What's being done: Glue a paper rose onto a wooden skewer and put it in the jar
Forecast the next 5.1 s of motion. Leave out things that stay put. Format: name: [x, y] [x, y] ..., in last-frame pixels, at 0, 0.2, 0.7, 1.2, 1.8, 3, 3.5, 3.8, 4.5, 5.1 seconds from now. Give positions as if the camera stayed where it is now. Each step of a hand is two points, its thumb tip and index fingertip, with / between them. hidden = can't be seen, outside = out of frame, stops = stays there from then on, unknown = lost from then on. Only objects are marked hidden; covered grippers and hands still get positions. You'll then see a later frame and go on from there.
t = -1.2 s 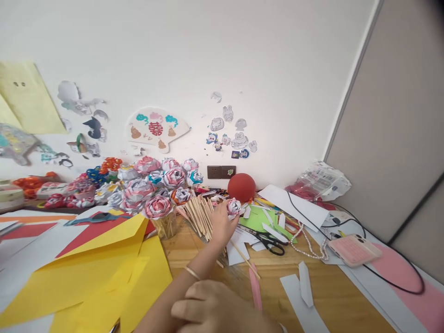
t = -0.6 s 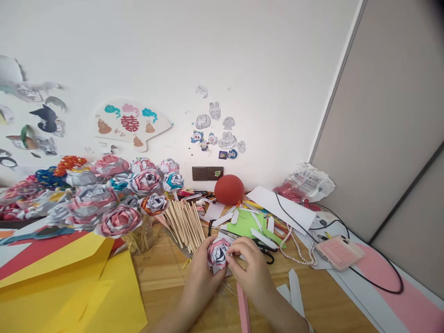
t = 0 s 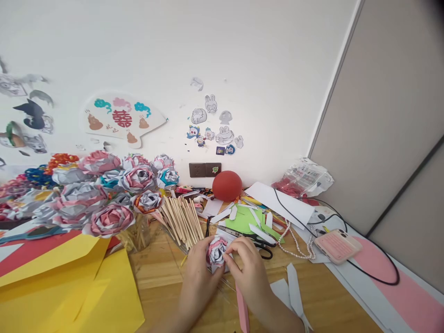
pink and white paper rose: [217, 253] [217, 253] [217, 253] [217, 253] [220, 252] [221, 257] [224, 262] [224, 267] [224, 273] [224, 272]
left hand: [217, 258]/[215, 239] [218, 257]/[214, 238] [217, 258]/[215, 240] [217, 259]/[214, 239] [219, 262]/[221, 238] [219, 267]/[224, 241] [221, 273]/[229, 246] [222, 280]/[231, 254] [224, 283]/[231, 272] [224, 279]/[228, 269]
right hand: [230, 253]/[228, 257] [230, 253]/[228, 257] [231, 253]/[224, 259] [231, 254]/[222, 255] [230, 253]/[226, 257] [233, 251]/[229, 258] [234, 254]/[232, 261] [234, 256]/[231, 263] [229, 261]/[230, 267] [230, 258]/[233, 268]

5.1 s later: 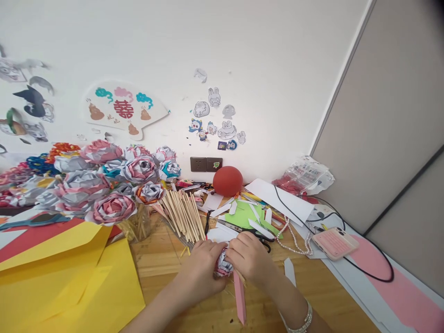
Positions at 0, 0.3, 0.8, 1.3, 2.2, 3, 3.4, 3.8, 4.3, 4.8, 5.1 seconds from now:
pink and white paper rose: [223, 264] [223, 263] [223, 264] [224, 267] [225, 260] [222, 253] [223, 254] [223, 253] [220, 248] stops
left hand: [223, 270]/[227, 261] [219, 273]/[229, 260] [220, 273]/[228, 263] [222, 274]/[227, 264] [224, 266]/[235, 245] [217, 260]/[227, 236] [214, 259]/[228, 237] [215, 260]/[228, 238] [216, 255]/[223, 232] stops
right hand: [230, 250]/[232, 260] [231, 252]/[231, 261] [229, 254]/[230, 263] [223, 258]/[231, 257] [230, 250]/[231, 244] [236, 244]/[230, 247] [234, 243]/[230, 248] [235, 244]/[230, 249] [235, 252]/[223, 246] [232, 258]/[219, 250] [229, 256]/[222, 251]

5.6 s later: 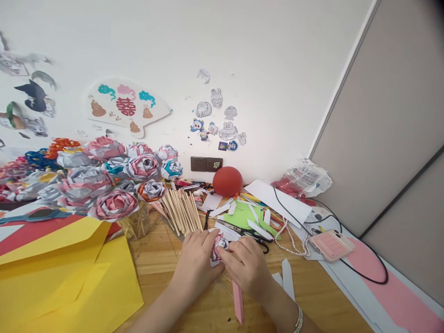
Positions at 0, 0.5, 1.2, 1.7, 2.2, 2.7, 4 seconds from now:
pink and white paper rose: [219, 248] [219, 248] [219, 248] [219, 248] [220, 260] [224, 270] [202, 227]
left hand: [213, 257]/[220, 233] [216, 249]/[221, 236] [215, 256]/[221, 233] [214, 256]/[222, 231] [220, 270]/[229, 254] [223, 289]/[230, 263] [197, 237]/[205, 218]
right hand: [228, 253]/[218, 249] [209, 290]/[204, 252] [234, 254]/[223, 245] [232, 254]/[222, 247] [229, 256]/[225, 260] [228, 258]/[230, 263] [228, 245]/[227, 241]

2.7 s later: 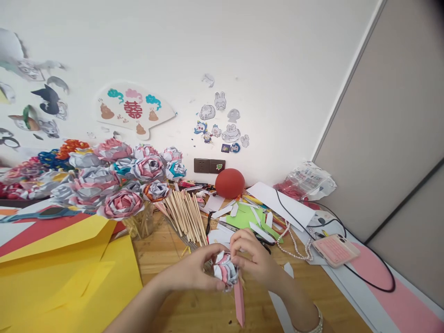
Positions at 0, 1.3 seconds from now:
pink and white paper rose: [225, 271] [205, 228]
left hand: [224, 290]/[231, 264] [200, 237]/[208, 219]
right hand: [230, 259]/[232, 264] [230, 247]/[229, 242]

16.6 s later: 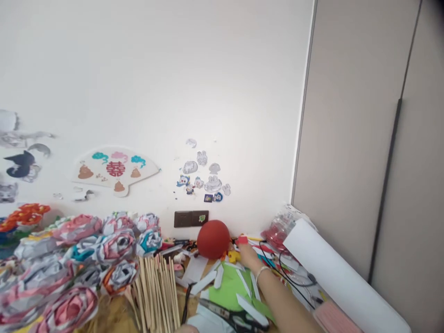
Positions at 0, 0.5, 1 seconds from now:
red and yellow glue gun: [239, 248] [243, 226] [265, 174]
right hand: [235, 249]/[237, 244] [245, 234]/[247, 229] [260, 184]/[264, 180]

